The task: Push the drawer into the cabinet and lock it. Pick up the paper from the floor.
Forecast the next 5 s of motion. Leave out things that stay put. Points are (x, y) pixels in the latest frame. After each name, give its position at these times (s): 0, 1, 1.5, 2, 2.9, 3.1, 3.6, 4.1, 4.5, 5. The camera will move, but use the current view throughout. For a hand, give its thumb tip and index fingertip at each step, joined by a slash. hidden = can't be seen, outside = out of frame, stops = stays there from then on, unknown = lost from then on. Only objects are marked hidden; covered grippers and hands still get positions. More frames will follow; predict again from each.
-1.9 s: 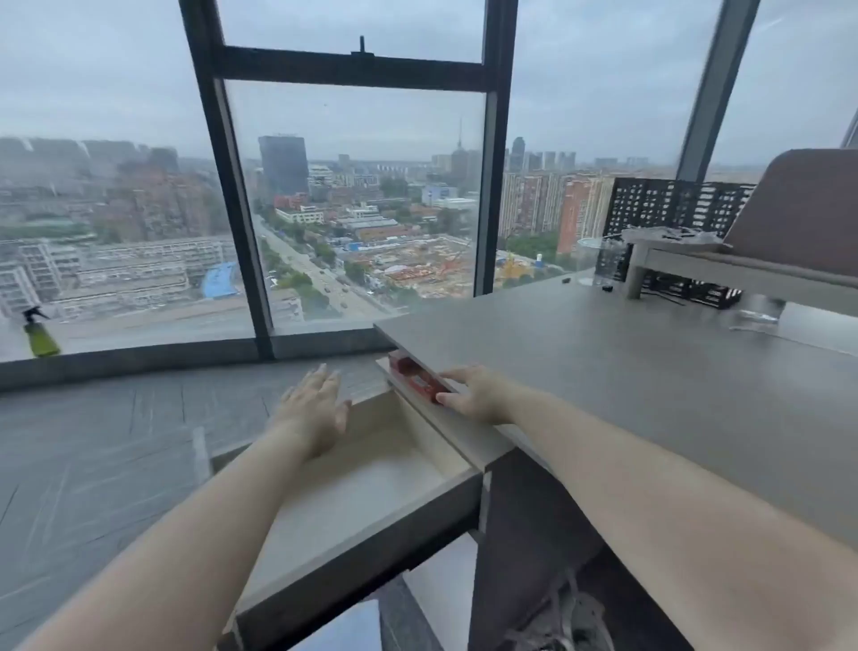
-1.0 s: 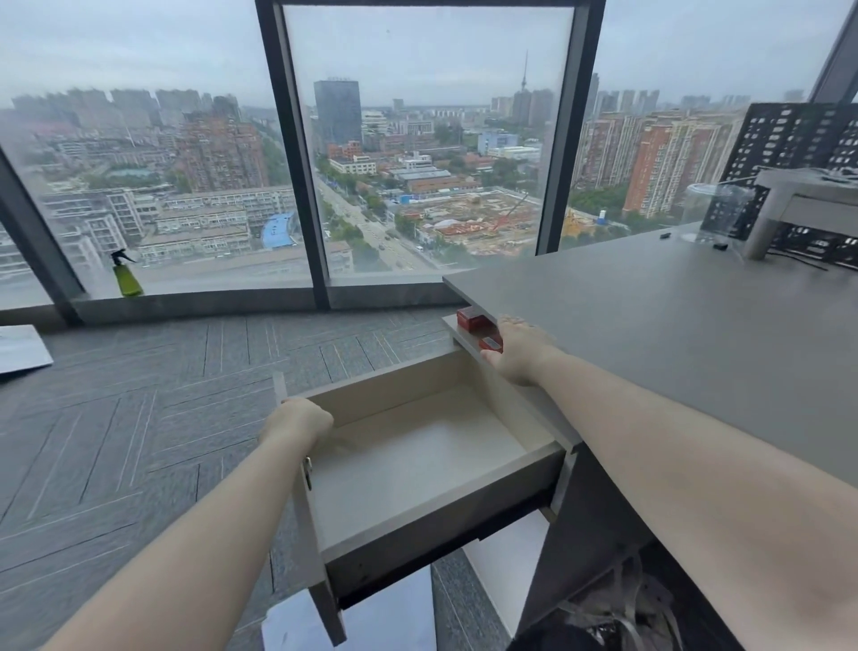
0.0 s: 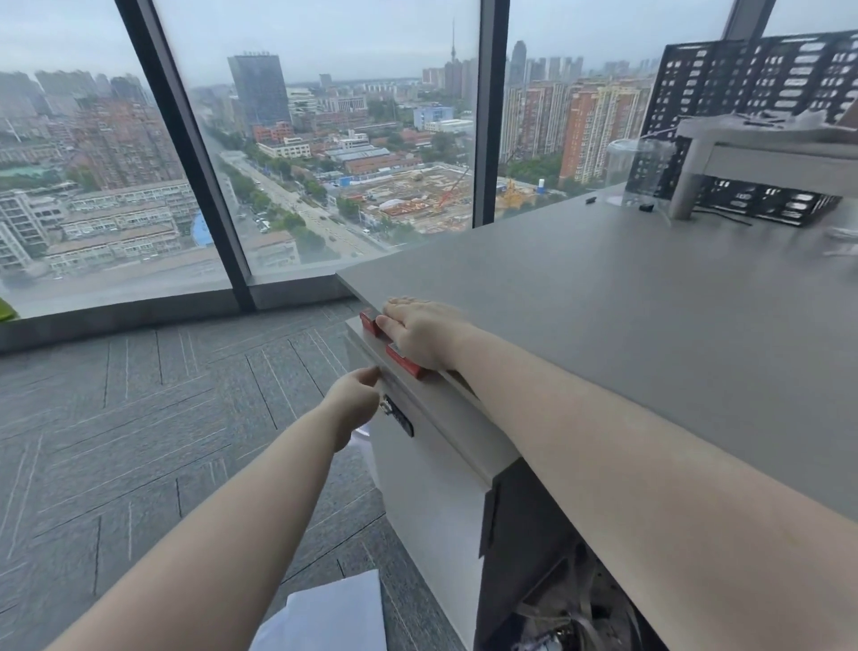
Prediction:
stack of white paper sheets: (328, 619) (328, 619) (328, 619) (328, 619) (328, 619) (328, 619) (328, 619) (328, 619) outside outside
left hand: (365, 411)/(384, 371) (390, 405)/(387, 404) (369, 443)/(377, 444) (387, 396)/(381, 413) (329, 447)/(325, 445) (285, 501)/(280, 494) outside outside outside outside
right hand: (380, 316)/(386, 301) (377, 315)/(382, 309) (374, 317)/(386, 317) (373, 323)/(389, 318) (302, 406)/(314, 396) (276, 474)/(282, 456) (310, 611)/(323, 596) (338, 642)/(353, 616) outside/(370, 627) (354, 641)/(374, 610)

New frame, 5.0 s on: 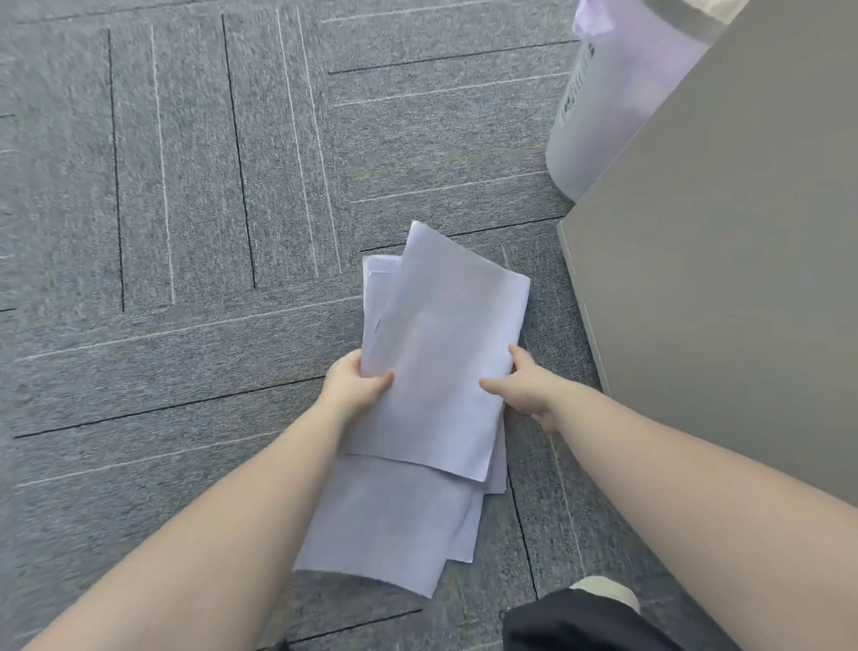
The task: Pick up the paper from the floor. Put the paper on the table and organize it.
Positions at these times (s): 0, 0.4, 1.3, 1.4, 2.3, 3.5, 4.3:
left hand: (393, 374)/(387, 360) (359, 183)/(353, 165) unknown
right hand: (480, 381)/(509, 347) (511, 215)/(582, 171) unknown

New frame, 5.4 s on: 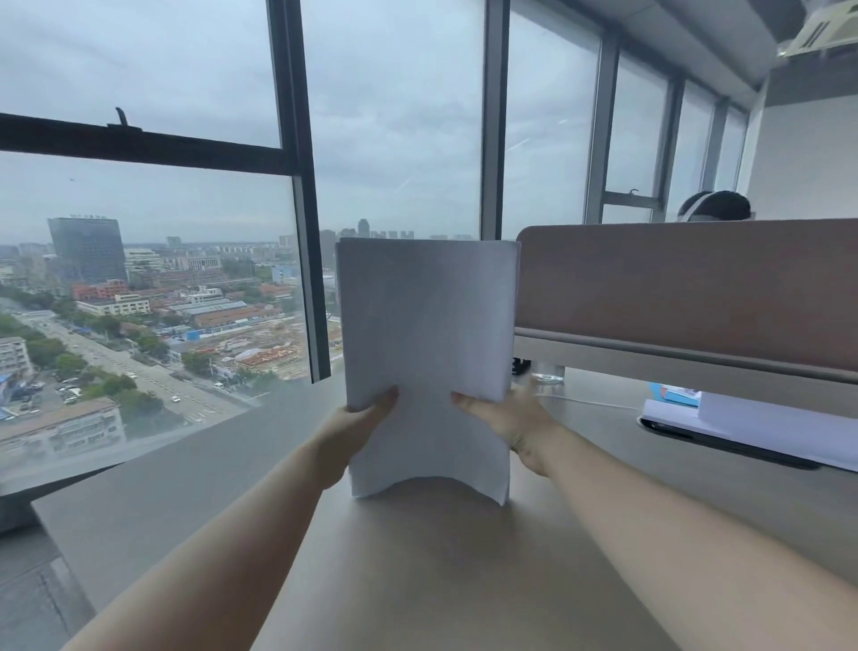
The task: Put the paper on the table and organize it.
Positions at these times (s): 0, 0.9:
stack of white paper sheets: (428, 365) (442, 438)
left hand: (404, 389)/(401, 401) (366, 432)/(364, 444)
right hand: (446, 398)/(453, 390) (476, 434)/(476, 437)

